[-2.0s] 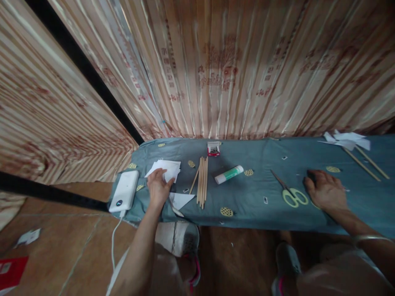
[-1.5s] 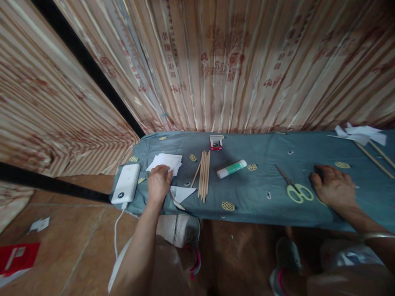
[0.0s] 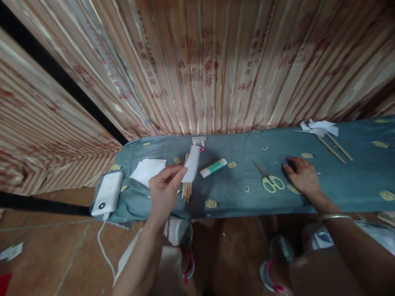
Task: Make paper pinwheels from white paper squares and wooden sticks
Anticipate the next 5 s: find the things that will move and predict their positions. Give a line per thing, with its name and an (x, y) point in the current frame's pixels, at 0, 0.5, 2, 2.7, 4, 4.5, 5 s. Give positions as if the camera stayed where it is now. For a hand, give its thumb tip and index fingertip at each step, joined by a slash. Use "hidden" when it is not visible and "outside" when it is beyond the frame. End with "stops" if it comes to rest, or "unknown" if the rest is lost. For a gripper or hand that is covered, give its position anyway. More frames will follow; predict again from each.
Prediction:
white paper square: (192, 164) (246, 183) (242, 191) (241, 187) (236, 187) (237, 186) (240, 188)
left hand: (185, 170)/(185, 171) (234, 176)/(230, 178) (231, 196)/(237, 197) (233, 191)/(235, 186) (233, 211)/(242, 196) (233, 210)/(240, 195) (230, 210)/(237, 196)
right hand: (286, 164)/(286, 160) (270, 190)/(261, 177) (252, 205)/(245, 201) (250, 186)/(247, 189) (243, 182)/(242, 185) (242, 184)/(242, 182) (250, 193)/(251, 181)

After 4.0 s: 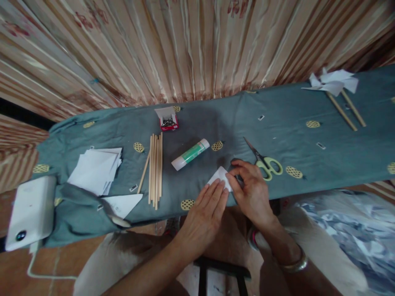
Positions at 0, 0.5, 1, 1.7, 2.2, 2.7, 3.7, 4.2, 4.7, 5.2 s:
white paper square: (220, 181) (222, 180) (226, 182) (225, 185) (232, 191) (235, 189) (230, 191) (232, 190) (227, 188) (227, 187)
left hand: (216, 211)/(228, 192) (216, 209)/(226, 190) (213, 210)/(222, 192) (205, 202)/(204, 186) (215, 189)/(225, 168) (221, 189)/(227, 192) (218, 198)/(220, 191) (224, 206)/(233, 190) (230, 217)/(236, 195) (229, 217)/(235, 194)
right hand: (229, 174)/(228, 176) (228, 177)/(228, 173) (238, 187)/(240, 171) (258, 191)/(252, 176) (242, 197)/(243, 193) (251, 202)/(239, 198) (247, 195)/(246, 198) (241, 192)/(243, 196) (242, 192)/(246, 197) (241, 191)/(246, 197)

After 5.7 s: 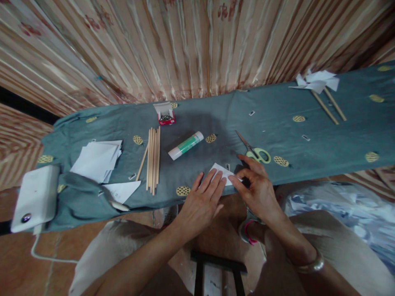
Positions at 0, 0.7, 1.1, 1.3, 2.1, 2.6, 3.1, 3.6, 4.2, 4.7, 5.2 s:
white paper square: (219, 174) (222, 174) (224, 174) (224, 174) (220, 178) (220, 176) (225, 175) (226, 170) (222, 158) (205, 135) (207, 130)
green-handled scissors: (252, 150) (252, 150) (252, 150) (252, 150) (252, 150) (252, 150) (252, 150) (253, 153) (248, 151) (249, 163) (241, 183)
left hand: (222, 203)/(225, 180) (222, 204)/(224, 179) (222, 203)/(224, 179) (221, 202)/(223, 178) (189, 208)/(199, 187) (202, 198)/(200, 173) (218, 181)/(217, 177) (226, 179)/(216, 180) (213, 159)/(208, 158) (196, 138)/(194, 142) (197, 132)/(195, 140)
right hand: (231, 176)/(236, 183) (228, 177)/(235, 180) (226, 183)/(236, 172) (226, 182)/(235, 168) (248, 179)/(247, 169) (238, 182)/(236, 171) (243, 185)/(241, 184) (271, 168)/(266, 157) (256, 159)/(257, 153) (262, 175)/(251, 170) (260, 202)/(230, 185)

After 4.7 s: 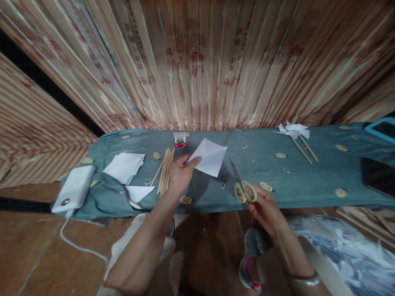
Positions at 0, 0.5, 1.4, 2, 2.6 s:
white paper square: (209, 157) (210, 154) (218, 159) stops
green-handled scissors: (241, 184) (234, 199) stops
left hand: (203, 157)/(201, 161) (204, 154)/(202, 159) (210, 160)/(209, 161) (210, 159)/(209, 161) (213, 163)/(212, 165)
right hand: (245, 189)/(240, 187) (240, 204)/(223, 195) (235, 204)/(222, 193) (230, 201)/(223, 193) (229, 201)/(224, 192)

